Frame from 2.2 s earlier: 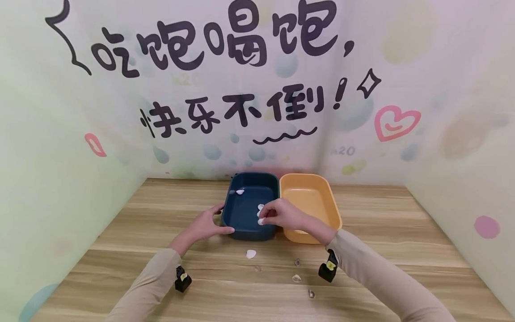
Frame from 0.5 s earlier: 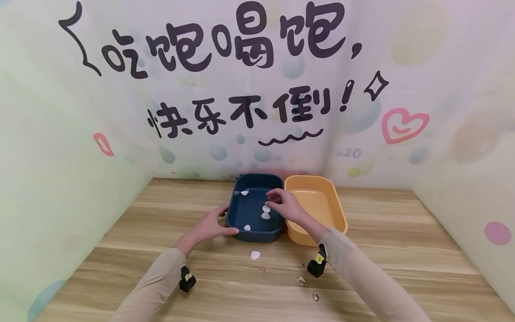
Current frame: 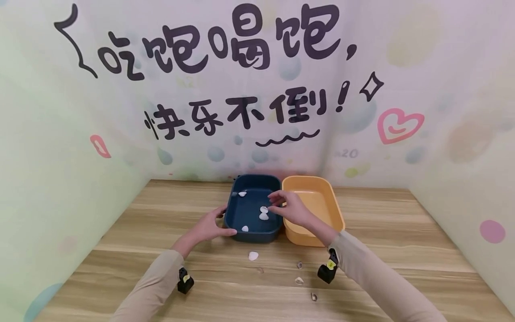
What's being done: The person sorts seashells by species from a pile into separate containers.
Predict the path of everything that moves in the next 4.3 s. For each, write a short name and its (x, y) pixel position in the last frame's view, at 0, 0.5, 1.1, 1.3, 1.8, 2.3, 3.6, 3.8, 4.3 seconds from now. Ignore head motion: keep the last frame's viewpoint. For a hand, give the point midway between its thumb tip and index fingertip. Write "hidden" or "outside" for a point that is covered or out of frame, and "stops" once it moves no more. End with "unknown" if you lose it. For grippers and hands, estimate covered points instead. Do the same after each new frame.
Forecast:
white clam shell: (253, 256) (253, 256) (253, 256) (253, 256) (253, 256) (253, 256) (268, 264) (271, 264) (273, 264)
right hand: (267, 203) (266, 213) (256, 235) (253, 242) (249, 256) (249, 260) (266, 262) stops

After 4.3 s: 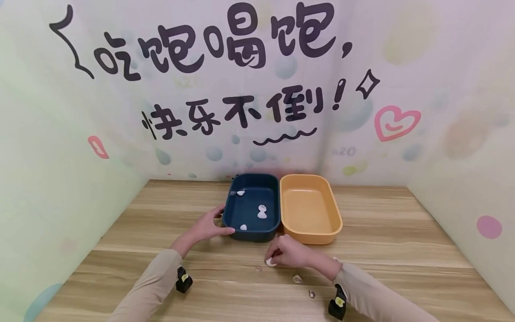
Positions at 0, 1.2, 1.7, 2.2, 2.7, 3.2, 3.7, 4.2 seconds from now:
white clam shell: (270, 262) (266, 235) (262, 219) (260, 208) (255, 206) (251, 214) stops
right hand: (266, 261) (264, 235) (259, 220) (258, 209) (253, 206) (253, 198) (260, 200) (272, 203)

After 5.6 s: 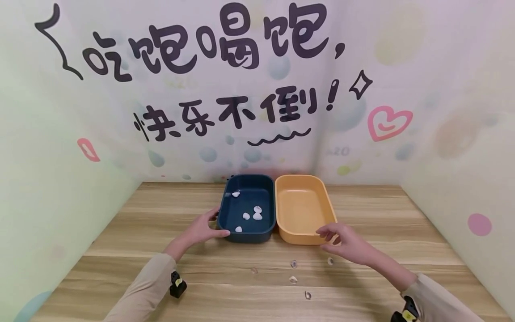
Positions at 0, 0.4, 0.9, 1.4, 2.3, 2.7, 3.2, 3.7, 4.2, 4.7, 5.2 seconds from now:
small pale seashell: (331, 261) (331, 261) (330, 262) (328, 260) (327, 257) (323, 243) (317, 221) (310, 202) (305, 220) stops
right hand: (317, 241) (324, 256) (328, 264) (325, 261) (324, 254) (319, 240) (314, 220) (308, 202) (310, 200) (309, 208) (304, 222)

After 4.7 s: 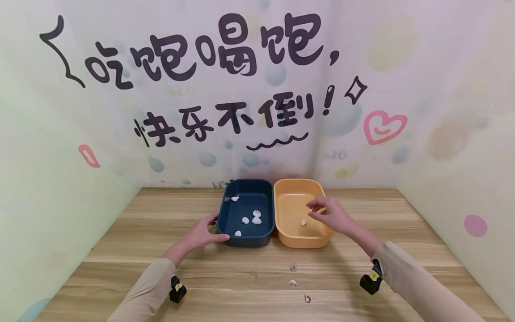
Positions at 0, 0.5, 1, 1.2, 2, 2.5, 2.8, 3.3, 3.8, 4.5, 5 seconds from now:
small purple-gray seashell: (293, 267) (293, 267) (293, 267) (293, 267) (292, 267) (295, 269) (296, 269) (301, 268) (303, 256) (305, 232) (304, 215)
right hand: (307, 210) (302, 224) (295, 246) (293, 254) (289, 269) (293, 270) (295, 270) (299, 269) (301, 258) (303, 233) (303, 216)

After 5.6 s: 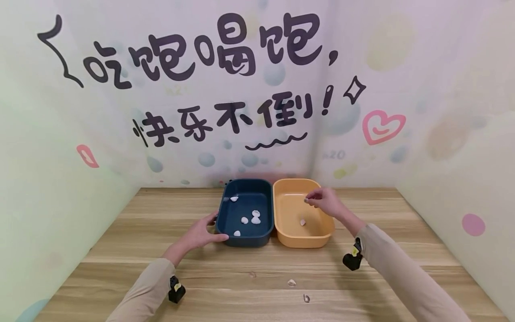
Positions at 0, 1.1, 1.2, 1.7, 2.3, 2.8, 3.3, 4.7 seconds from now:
small purple-gray seashell: (306, 200) (285, 218) stops
right hand: (305, 201) (307, 197) (307, 197) (305, 208) (297, 227) (287, 247) (287, 270) (290, 281)

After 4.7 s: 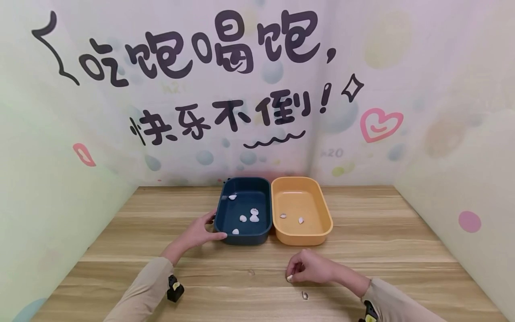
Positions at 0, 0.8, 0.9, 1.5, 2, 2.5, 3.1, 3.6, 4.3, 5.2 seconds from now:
small cream seashell: (290, 277) (292, 261) (293, 257) (302, 226) (305, 211) (306, 200) (301, 213) stops
right hand: (288, 279) (291, 263) (291, 258) (301, 227) (304, 212) (305, 202) (307, 198) (308, 202) (298, 217) (294, 263)

